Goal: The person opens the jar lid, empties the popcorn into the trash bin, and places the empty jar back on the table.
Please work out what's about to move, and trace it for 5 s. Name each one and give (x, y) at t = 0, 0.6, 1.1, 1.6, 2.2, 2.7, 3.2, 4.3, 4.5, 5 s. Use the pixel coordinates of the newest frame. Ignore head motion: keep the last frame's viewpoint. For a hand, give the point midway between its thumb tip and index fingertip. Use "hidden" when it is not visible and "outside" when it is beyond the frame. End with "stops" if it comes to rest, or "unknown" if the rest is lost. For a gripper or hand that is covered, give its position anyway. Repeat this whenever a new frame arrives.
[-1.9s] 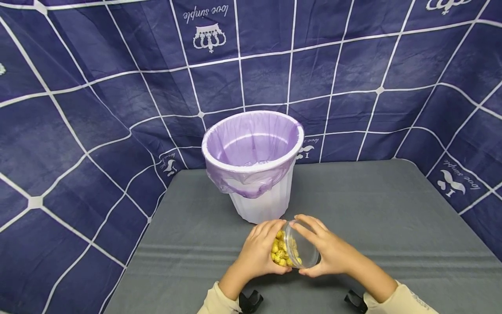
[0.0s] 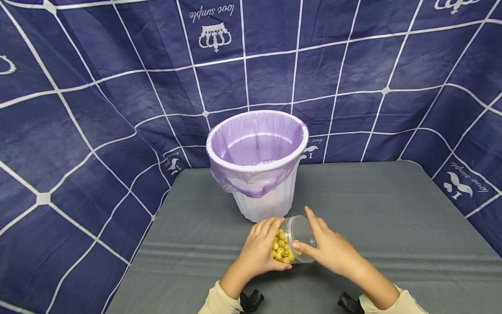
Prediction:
clear plastic jar: (284, 242) (284, 244) (285, 243) (285, 243) (284, 242) (284, 242) (283, 242) (224, 197) (216, 174) (218, 126)
clear round jar lid: (303, 239) (304, 241) (335, 227) (348, 238) (352, 240) stops
yellow popcorn: (282, 247) (280, 249) (278, 249) (278, 249) (277, 249) (277, 248) (276, 249) (224, 203) (216, 183) (214, 141)
left hand: (286, 248) (283, 248) (279, 248) (278, 247) (277, 247) (276, 247) (276, 247) (214, 202) (205, 180) (210, 127)
right hand: (297, 229) (297, 250) (328, 231) (343, 243) (337, 214) (324, 154) (305, 129) stops

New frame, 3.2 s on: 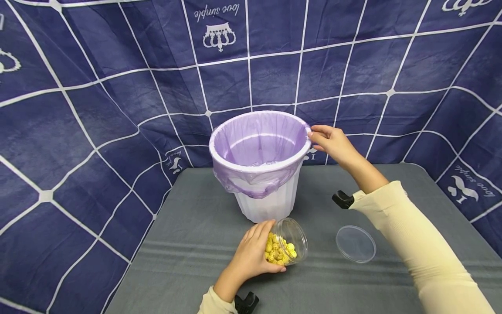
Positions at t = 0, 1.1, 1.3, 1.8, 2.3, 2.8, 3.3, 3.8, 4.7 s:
clear plastic jar: (285, 243) (227, 198) (219, 174) (222, 127) (234, 114) (232, 123) (229, 122) (224, 114) (228, 116)
yellow popcorn: (278, 250) (227, 204) (219, 184) (218, 141) (230, 125) (233, 130) (238, 137) (242, 152) hidden
left hand: (278, 249) (217, 203) (208, 180) (213, 127) (228, 113) (230, 125) (229, 123) (235, 118) (221, 121)

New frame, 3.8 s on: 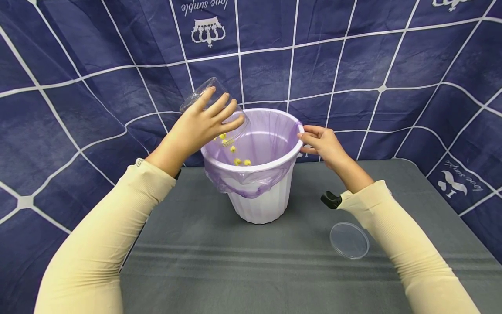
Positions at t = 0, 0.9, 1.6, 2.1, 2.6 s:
clear plastic jar: (214, 112) (218, 114) (211, 123) (250, 160) (291, 212)
left hand: (225, 116) (211, 119) (201, 123) (238, 162) (279, 215)

